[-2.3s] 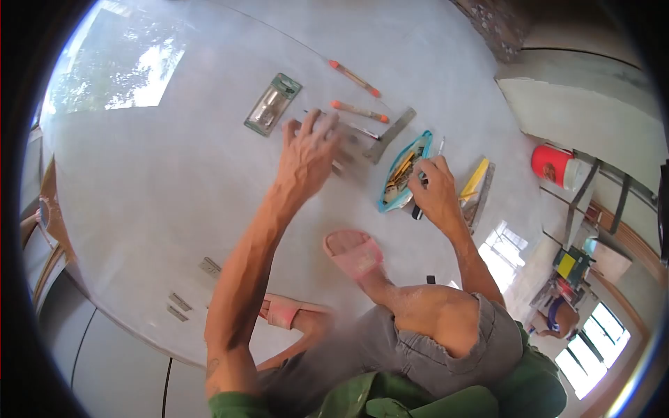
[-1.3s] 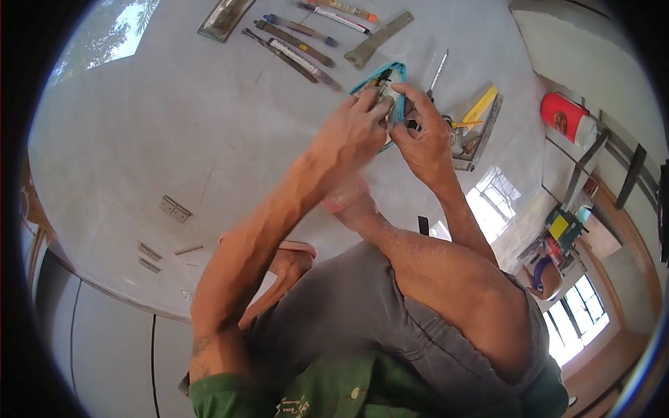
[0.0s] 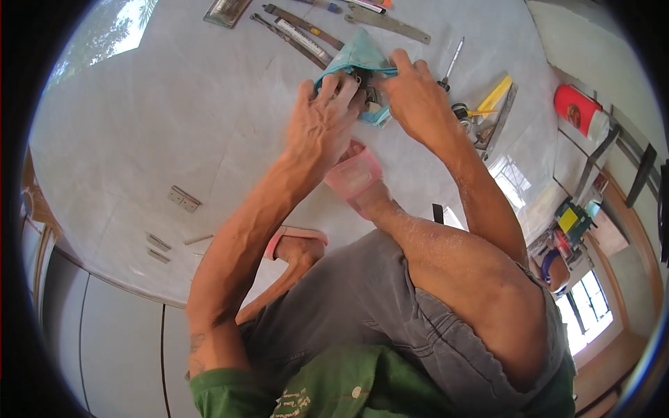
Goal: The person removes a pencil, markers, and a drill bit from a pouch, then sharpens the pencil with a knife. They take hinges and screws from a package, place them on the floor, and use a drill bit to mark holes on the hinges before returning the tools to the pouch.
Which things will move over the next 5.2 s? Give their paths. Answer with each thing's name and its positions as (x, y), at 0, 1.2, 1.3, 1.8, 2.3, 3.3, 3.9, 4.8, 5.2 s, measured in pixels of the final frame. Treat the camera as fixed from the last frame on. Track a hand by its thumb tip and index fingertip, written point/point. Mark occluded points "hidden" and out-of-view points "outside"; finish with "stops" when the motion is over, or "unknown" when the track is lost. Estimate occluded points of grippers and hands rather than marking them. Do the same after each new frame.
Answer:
light blue zipper pouch: (358, 73) (364, 99) (363, 98) (361, 95) (359, 95) (354, 103) (351, 103) (364, 106) (375, 94)
left hand: (340, 117)/(360, 89) (338, 98)/(342, 84) (338, 93)/(341, 84) (341, 85)/(338, 81) (335, 82)/(330, 83) (341, 78)/(347, 82) (332, 71)/(344, 73) (346, 123)/(328, 107) (345, 122)/(339, 116)
right hand: (399, 93)/(377, 84) (374, 84)/(380, 80) (370, 83)/(376, 74) (371, 83)/(379, 68) (372, 85)/(375, 65) (360, 93)/(363, 80) (370, 96)/(377, 87) (385, 131)/(373, 75) (393, 115)/(388, 63)

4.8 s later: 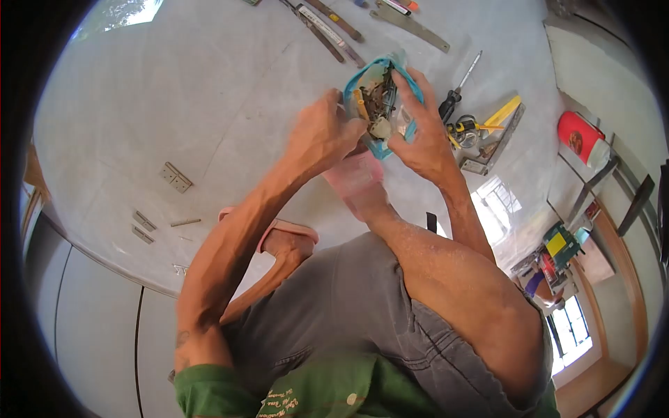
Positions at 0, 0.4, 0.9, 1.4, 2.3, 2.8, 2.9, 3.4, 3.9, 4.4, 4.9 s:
light blue zipper pouch: (378, 102) (391, 93) (385, 91) (389, 91) (388, 87) (388, 86) (391, 87) (396, 88) (449, 110) (429, 96) (427, 93)
left hand: (358, 118)/(340, 100) (357, 116)/(351, 110) (350, 102)/(341, 90) (358, 98)/(348, 83) (360, 96)/(350, 88) (356, 100)/(349, 91) (357, 99)/(350, 90) (379, 88)/(371, 88) (393, 86)/(385, 59) (292, 31)/outside (307, 48)/outside
right hand: (397, 131)/(394, 73) (406, 117)/(410, 63) (410, 117)/(404, 104) (410, 114)/(409, 75) (407, 112)/(410, 84) (397, 119)/(406, 108) (400, 120)/(410, 108) (441, 92)/(434, 74) (463, 88)/(430, 75) (480, 62)/(419, 54) (475, 70)/(413, 50)

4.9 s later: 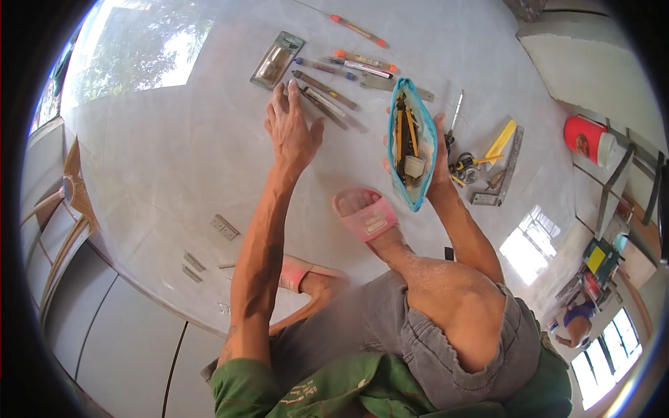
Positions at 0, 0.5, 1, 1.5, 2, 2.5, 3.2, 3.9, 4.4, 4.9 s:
light blue zipper pouch: (412, 144) (424, 151) (432, 145) (429, 146) (432, 145) (438, 141) (452, 140) (424, 133) (435, 162) (441, 143)
orange-capped tube: (367, 62) (367, 62) (367, 62) (367, 62) (367, 62) (367, 62) (350, 59) (324, 100) (263, 98) (290, 59)
white marker with black cap: (363, 68) (363, 68) (363, 68) (363, 68) (363, 68) (363, 68) (361, 56) (325, 111) (282, 111) (300, 71)
worn white marker: (326, 104) (326, 104) (346, 116) hidden hidden hidden hidden hidden (253, 110) (277, 63)
brown utility knife: (325, 90) (325, 90) (336, 103) (317, 67) hidden hidden hidden (330, 121) (267, 146) (290, 102)
blue-capped tube: (326, 69) (326, 69) (326, 69) (326, 69) (326, 69) (323, 84) (320, 107) (319, 124) (318, 136) (318, 136)
long drill bit: (322, 109) (322, 109) (338, 124) (319, 125) (331, 118) (321, 135) stops
left hand: (317, 122)/(291, 83) (320, 129)/(306, 79) (325, 121)/(343, 100) (292, 97)/(287, 91) (310, 133)/(315, 122) (328, 67)/(344, 51) (321, 58)/(332, 51) (303, 115)/(309, 105) (277, 116)/(286, 110) (309, 75)/(312, 72)
right hand: (444, 114)/(396, 110) (455, 116)/(390, 115) (453, 115)/(391, 109) (450, 117)/(390, 111) (458, 117)/(399, 109) (463, 116)/(407, 106) (456, 122)/(421, 102) (453, 109)/(406, 105) (460, 136)/(416, 127) (468, 121)/(419, 108)

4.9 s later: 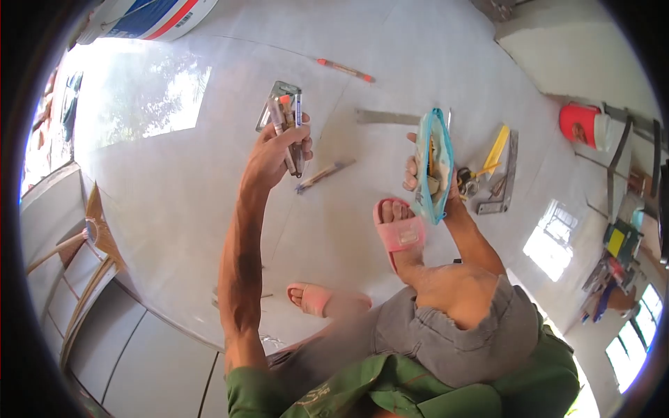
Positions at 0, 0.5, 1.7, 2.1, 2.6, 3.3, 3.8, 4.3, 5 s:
light blue zipper pouch: (434, 165) (429, 122) (346, 158) (316, 170) (310, 159) (454, 129) (379, 129) (358, 137) (351, 144)
flat metal wrench: (389, 118) (389, 118) (389, 118) (389, 118) (389, 118) (401, 118) (371, 129) hidden hidden
orange-capped tube: (286, 112) (349, 67) (320, 152) (284, 163) hidden hidden hidden hidden hidden
white marker with black cap: (298, 120) hidden (333, 167) (299, 175) hidden hidden hidden hidden hidden
left hand: (305, 125)/(308, 120) (335, 84)/(336, 77) (343, 191)/(334, 188) (308, 189)/(301, 185) (310, 182)/(291, 162) (378, 129)/(385, 109) (364, 161)/(359, 154) (355, 157)/(352, 153) (333, 151)/(331, 151)
right hand: (455, 141)/(410, 136) (446, 93)/(401, 95) (365, 129)/(325, 140) (336, 143)/(299, 154) (333, 145)/(295, 157) (490, 114)/(449, 103) (414, 110)/(377, 101) (386, 127)/(367, 119) (359, 146)/(365, 120)

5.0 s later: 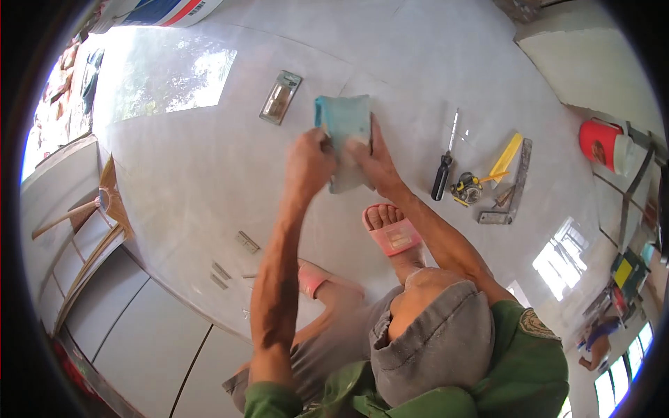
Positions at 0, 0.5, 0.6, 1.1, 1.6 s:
light blue zipper pouch: (345, 138) (341, 134) (341, 126) (351, 124) (346, 120)
left hand: (326, 143)/(325, 143) (344, 169)/(334, 159) (352, 165)/(338, 151) (360, 183)/(358, 167) (352, 188)/(355, 169)
right hand: (350, 141)/(363, 113) (358, 142)/(352, 129) (362, 134)/(349, 127) (379, 126)/(348, 131) (354, 137)/(366, 113)

